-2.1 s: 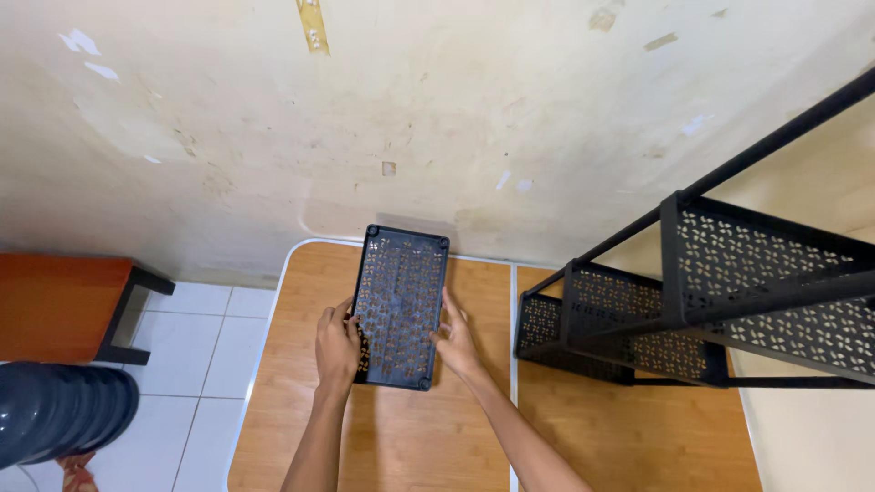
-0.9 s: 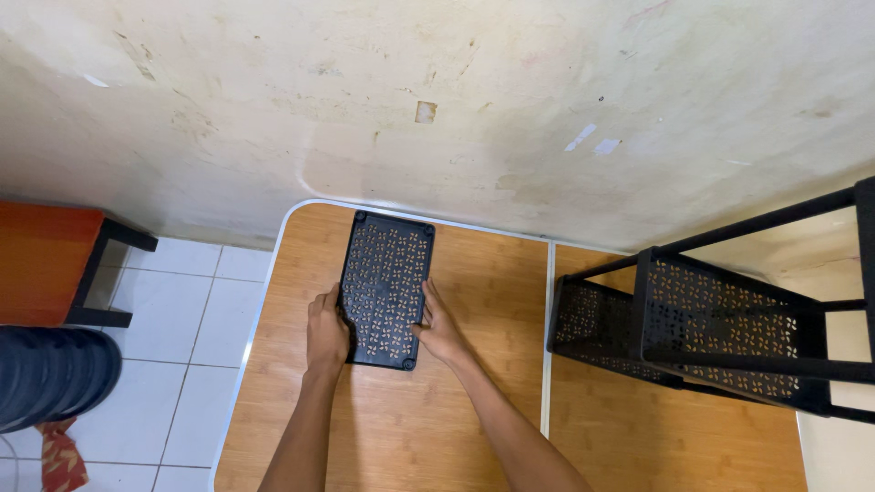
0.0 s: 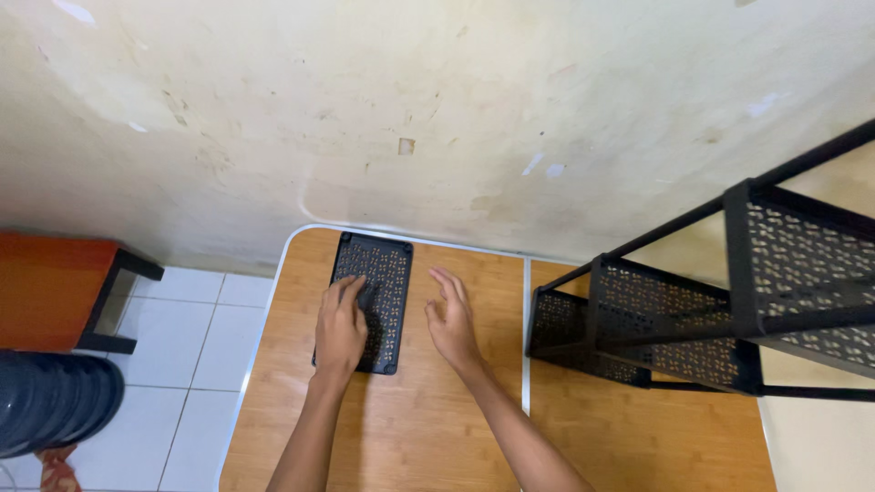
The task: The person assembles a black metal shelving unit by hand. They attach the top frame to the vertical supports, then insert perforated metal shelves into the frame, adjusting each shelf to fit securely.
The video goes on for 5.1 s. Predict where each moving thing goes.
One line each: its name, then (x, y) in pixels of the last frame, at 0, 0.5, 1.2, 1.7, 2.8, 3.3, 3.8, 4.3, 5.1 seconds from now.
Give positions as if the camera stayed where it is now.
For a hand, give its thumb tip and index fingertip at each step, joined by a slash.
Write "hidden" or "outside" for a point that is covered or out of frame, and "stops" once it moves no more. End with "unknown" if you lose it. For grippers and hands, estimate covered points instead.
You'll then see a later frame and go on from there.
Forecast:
left hand: (352, 306)/(359, 276) (499, 282)/(530, 245) outside outside outside unknown
right hand: (431, 301)/(431, 271) (582, 309)/(594, 268) outside outside outside outside outside outside outside

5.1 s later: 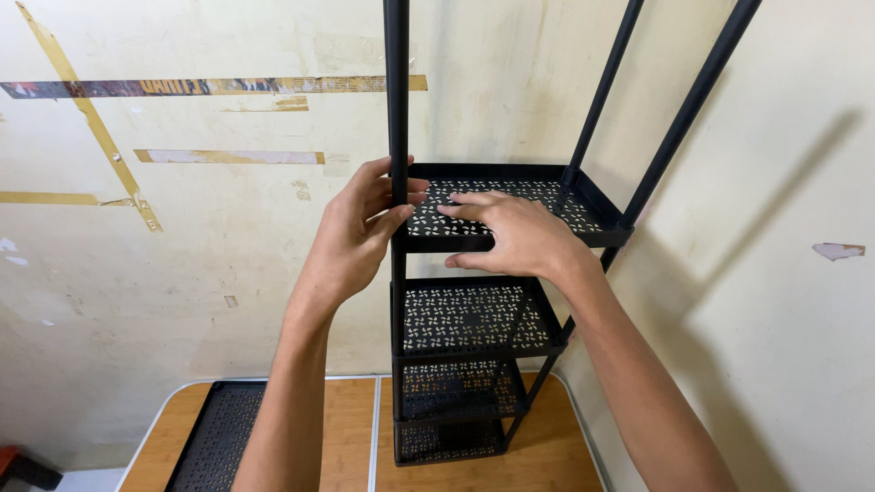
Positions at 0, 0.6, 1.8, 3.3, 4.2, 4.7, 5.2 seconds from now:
black support pole: (396, 89) (397, 82) (394, 94) (391, 95) (383, 91) (387, 91) (388, 106)
left hand: (411, 204)/(408, 159) (407, 207)/(395, 162) (402, 216)/(397, 167) (406, 208)/(388, 175) (408, 205)/(397, 162) (402, 200)/(396, 161) (400, 206)/(389, 171)
right hand: (444, 273)/(446, 211) (439, 252)/(458, 210) (433, 259)/(448, 212) (461, 230)/(465, 226) (445, 249)/(450, 220) (445, 247)/(454, 213) (445, 244)/(454, 212)

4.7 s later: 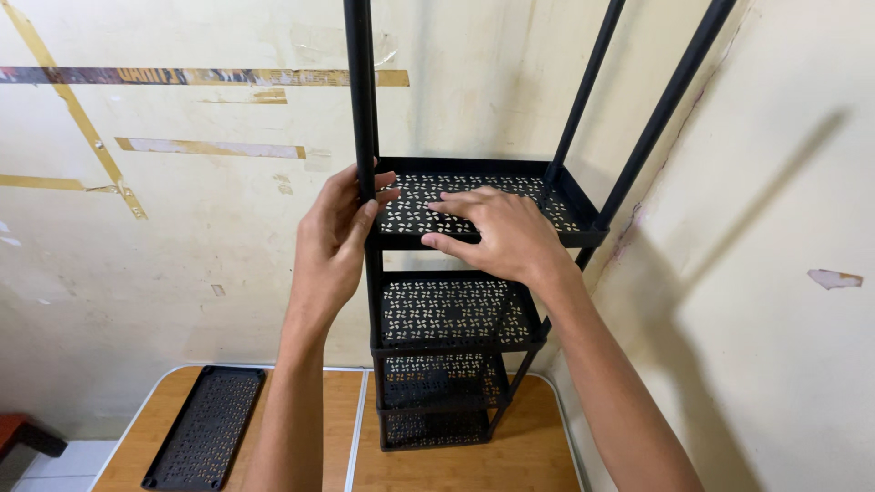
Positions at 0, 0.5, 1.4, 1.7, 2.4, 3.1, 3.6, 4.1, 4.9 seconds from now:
right hand: (425, 247)/(439, 212) (425, 244)/(439, 210) (440, 264)/(435, 212) (444, 264)/(437, 213) (426, 238)/(438, 217) stops

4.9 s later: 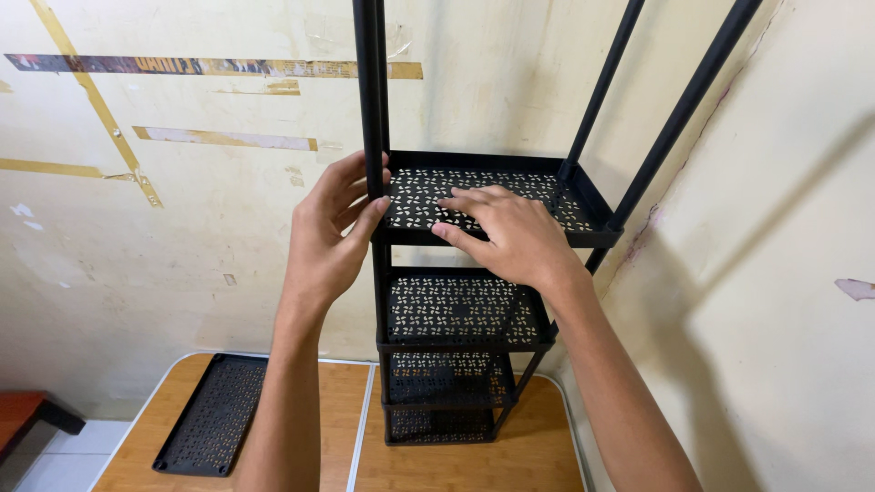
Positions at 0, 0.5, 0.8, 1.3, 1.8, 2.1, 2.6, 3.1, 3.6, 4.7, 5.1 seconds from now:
right hand: (434, 233)/(449, 207) (434, 234)/(448, 206) (435, 232)/(448, 205) (430, 263)/(445, 205) (433, 267)/(448, 203) (429, 238)/(448, 205) stops

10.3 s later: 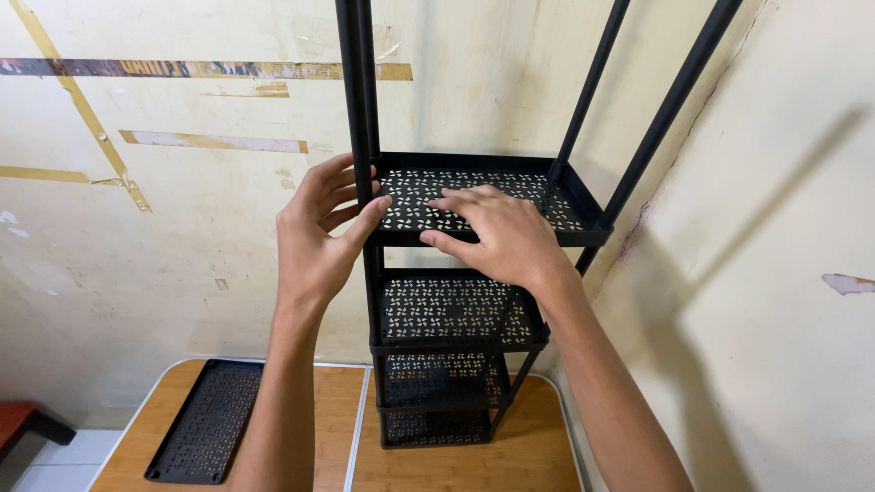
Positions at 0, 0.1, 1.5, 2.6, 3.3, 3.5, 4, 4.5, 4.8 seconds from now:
black support pole: (354, 82) (353, 81) (349, 80) (349, 76) (344, 89) (345, 86) (350, 97) (348, 105) (348, 105)
left hand: (380, 200)/(359, 160) (379, 197)/(361, 155) (355, 199)/(351, 156) (362, 194)/(347, 153) (359, 192)/(349, 158) (356, 195)/(351, 162) (365, 201)/(351, 167) stops

